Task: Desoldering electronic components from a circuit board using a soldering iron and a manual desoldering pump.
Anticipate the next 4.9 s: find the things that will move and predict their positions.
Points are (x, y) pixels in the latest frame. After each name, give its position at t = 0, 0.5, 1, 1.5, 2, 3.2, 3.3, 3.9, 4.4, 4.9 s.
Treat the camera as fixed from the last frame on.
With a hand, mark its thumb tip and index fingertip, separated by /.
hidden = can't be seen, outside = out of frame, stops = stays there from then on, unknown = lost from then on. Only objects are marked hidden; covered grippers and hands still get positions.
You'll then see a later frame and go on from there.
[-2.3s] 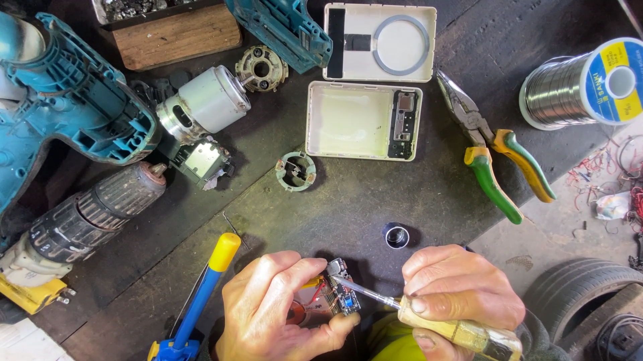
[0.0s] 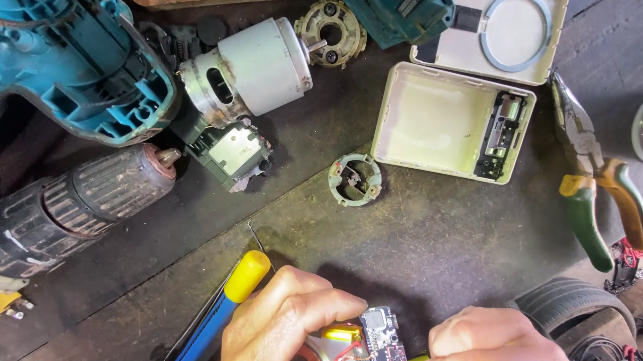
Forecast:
wooden-handled soldering iron: (422, 358) hidden hidden hidden outside outside outside outside outside outside
circuit board with battery and copper coil: (362, 341) (362, 338) (368, 336) (370, 337) (376, 346) (345, 320) stops
left hand: (362, 322)/(366, 308) (365, 309)/(367, 308) (365, 312)/(372, 312) (357, 302)/(367, 310) (378, 320)/(372, 299) outside outside outside outside outside
right hand: outside (321, 308)/(332, 316) (378, 340)/(386, 339) outside outside outside outside outside outside outside

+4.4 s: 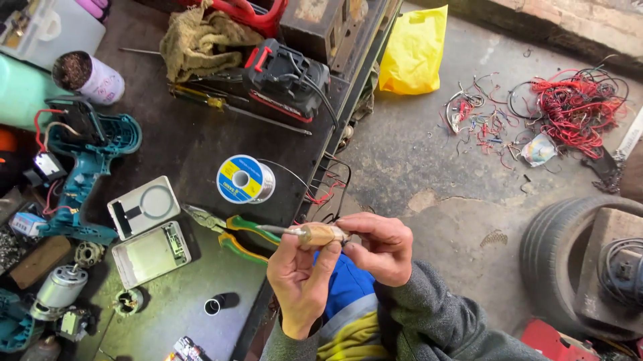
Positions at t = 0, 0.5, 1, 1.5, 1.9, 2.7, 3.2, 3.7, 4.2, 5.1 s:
wooden-handled soldering iron: (313, 235) (339, 69) (315, 53) hidden hidden hidden hidden hidden hidden hidden
red multimeter probe: hidden hidden hidden hidden hidden hidden (351, 208) (344, 299) (298, 359) outside
black multimeter probe: hidden hidden hidden hidden hidden hidden hidden (312, 298) outside outside
left hand: (336, 244)/(332, 237) (353, 128)/(326, 110) (334, 132)/(303, 111) (401, 257)/(396, 236) (304, 335)/(299, 328) (317, 282)/(314, 276) (325, 243)/(321, 233) (310, 303)/(319, 285) outside outside
right hand: (345, 245)/(339, 225) (351, 104)/(360, 79) (331, 83)/(343, 58) (380, 138)/(392, 123) (315, 222)/(315, 219) (319, 165)/(324, 154) (354, 227)/(348, 202) (355, 301)/(337, 298) (310, 358)/(294, 348) outside

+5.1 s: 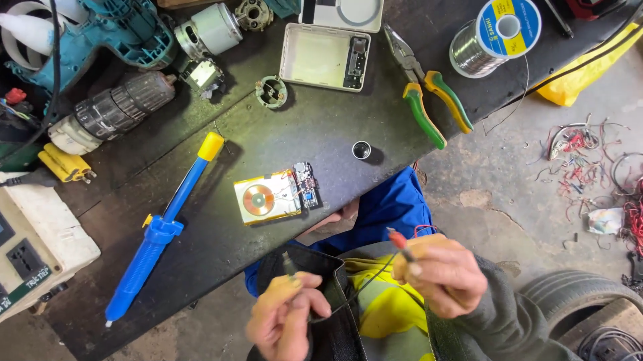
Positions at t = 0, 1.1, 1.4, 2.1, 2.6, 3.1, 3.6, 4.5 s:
red multimeter probe: (408, 256) (357, 186) (354, 187) (345, 187) (346, 191) (347, 196) (347, 189) (350, 189)
black multimeter probe: (292, 276) (279, 212) (279, 209) (277, 208) stops
left hand: (305, 298)/(300, 285) (293, 208)/(284, 196) (294, 204)/(285, 192) (290, 202)/(284, 191) (287, 201)/(281, 192) (286, 201)/(283, 191) stops
right hand: (416, 278)/(409, 270) (349, 184)/(345, 195) (345, 193)/(341, 195) (335, 184)/(333, 183) (338, 187)/(336, 189) (339, 193)/(335, 196) (337, 188)/(336, 185) (341, 190)/(338, 188)

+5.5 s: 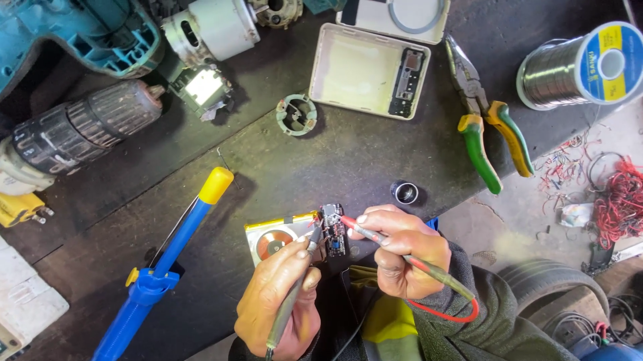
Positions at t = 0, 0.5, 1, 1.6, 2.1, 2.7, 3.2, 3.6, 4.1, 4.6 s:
red multimeter probe: (396, 249) (395, 252) (393, 253) (393, 254) (392, 255) (394, 253) (402, 256) (413, 251) (438, 347) (491, 256)
black multimeter probe: (296, 284) (307, 282) (307, 280) (308, 281) (308, 282) (308, 282) (296, 297) (235, 331) (392, 352) (481, 234)
left hand: (312, 273)/(305, 258) (324, 267)/(317, 252) (321, 267)/(316, 252) (323, 269)/(317, 253) (323, 268)/(318, 252) (324, 270)/(317, 252) (305, 303)/(296, 293) (252, 327)/(247, 327) outside/(417, 352) (279, 309)/(281, 300)
right hand: (383, 254)/(375, 253) (385, 260)/(385, 251) (383, 249)/(387, 251) (379, 249)/(385, 257) (379, 247)/(384, 258) (381, 261)/(383, 256) (396, 258)/(396, 265) (420, 250)/(410, 266) outside (465, 246)/(476, 248)

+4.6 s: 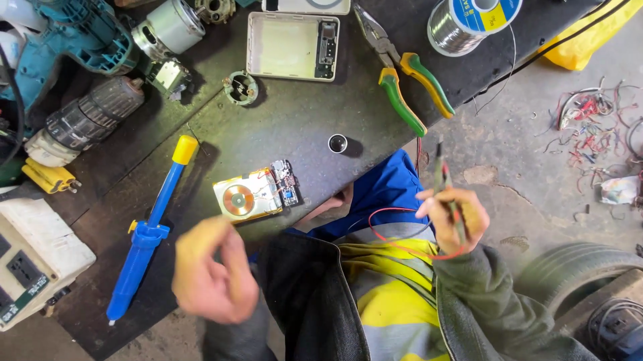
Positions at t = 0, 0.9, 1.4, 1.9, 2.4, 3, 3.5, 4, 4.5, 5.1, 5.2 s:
circuit board with battery and copper coil: (255, 192) (259, 199) (256, 209) (248, 208) stops
red multimeter probe: (452, 206) (448, 166) hidden hidden hidden hidden hidden hidden hidden hidden hidden
black multimeter probe: (441, 186) (441, 155) hidden hidden hidden hidden hidden hidden hidden hidden hidden
short thin wire: (192, 131) (192, 131) (192, 131) (193, 133) hidden hidden (316, 258) (324, 265) (324, 264) (320, 257) (318, 258)
blue and yellow desoldering pump: (150, 234) (150, 234) (150, 234) (138, 230) stops
left hand: (226, 232)/(228, 226) (267, 224)/(243, 193) (252, 236)/(228, 204) (196, 142)/(187, 139) (200, 148)/(192, 152) (250, 275)/(233, 278) (313, 267)/(298, 267) (309, 266)/(315, 260) (324, 277)/(329, 278) (321, 270)/(323, 269) (321, 274)/(318, 265)
right hand: (429, 199)/(437, 199) (427, 161)/(425, 157) (426, 96)/(440, 90) (419, 96)/(430, 84) (431, 111)/(439, 94) (369, 215)/(369, 213) (319, 250)/(312, 246) (325, 250)/(322, 252) (324, 254)/(322, 256) (321, 247)/(321, 252) (320, 247)/(321, 253)

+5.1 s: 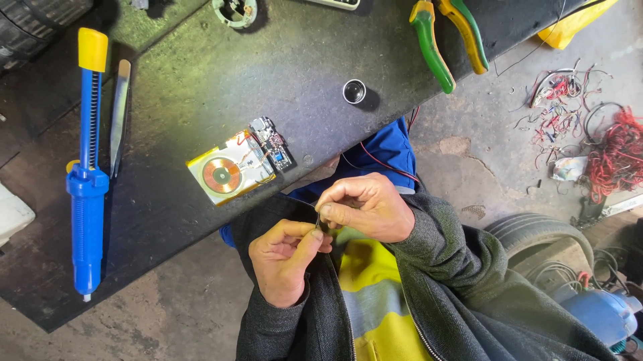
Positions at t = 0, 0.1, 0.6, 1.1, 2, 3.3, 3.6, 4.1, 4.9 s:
short thin wire: (318, 221) (318, 222) (304, 165) (282, 156) (275, 205) (274, 186) (270, 182) (265, 174) (261, 169)
left hand: (320, 234)/(321, 233) (321, 239)/(318, 229) (229, 195)/(192, 145) (189, 187)/(188, 123) (284, 230)/(299, 217) (273, 205)/(273, 205) (268, 202)/(267, 199) (266, 193)/(271, 197) (263, 182)/(265, 185)
right hand: (321, 210)/(320, 215) (323, 210)/(323, 216) (319, 145)/(316, 152) (295, 143)/(297, 147) (297, 243)/(297, 228) (289, 175)/(288, 176) (286, 171)/(285, 172) (280, 167)/(279, 168) (298, 152)/(290, 135)

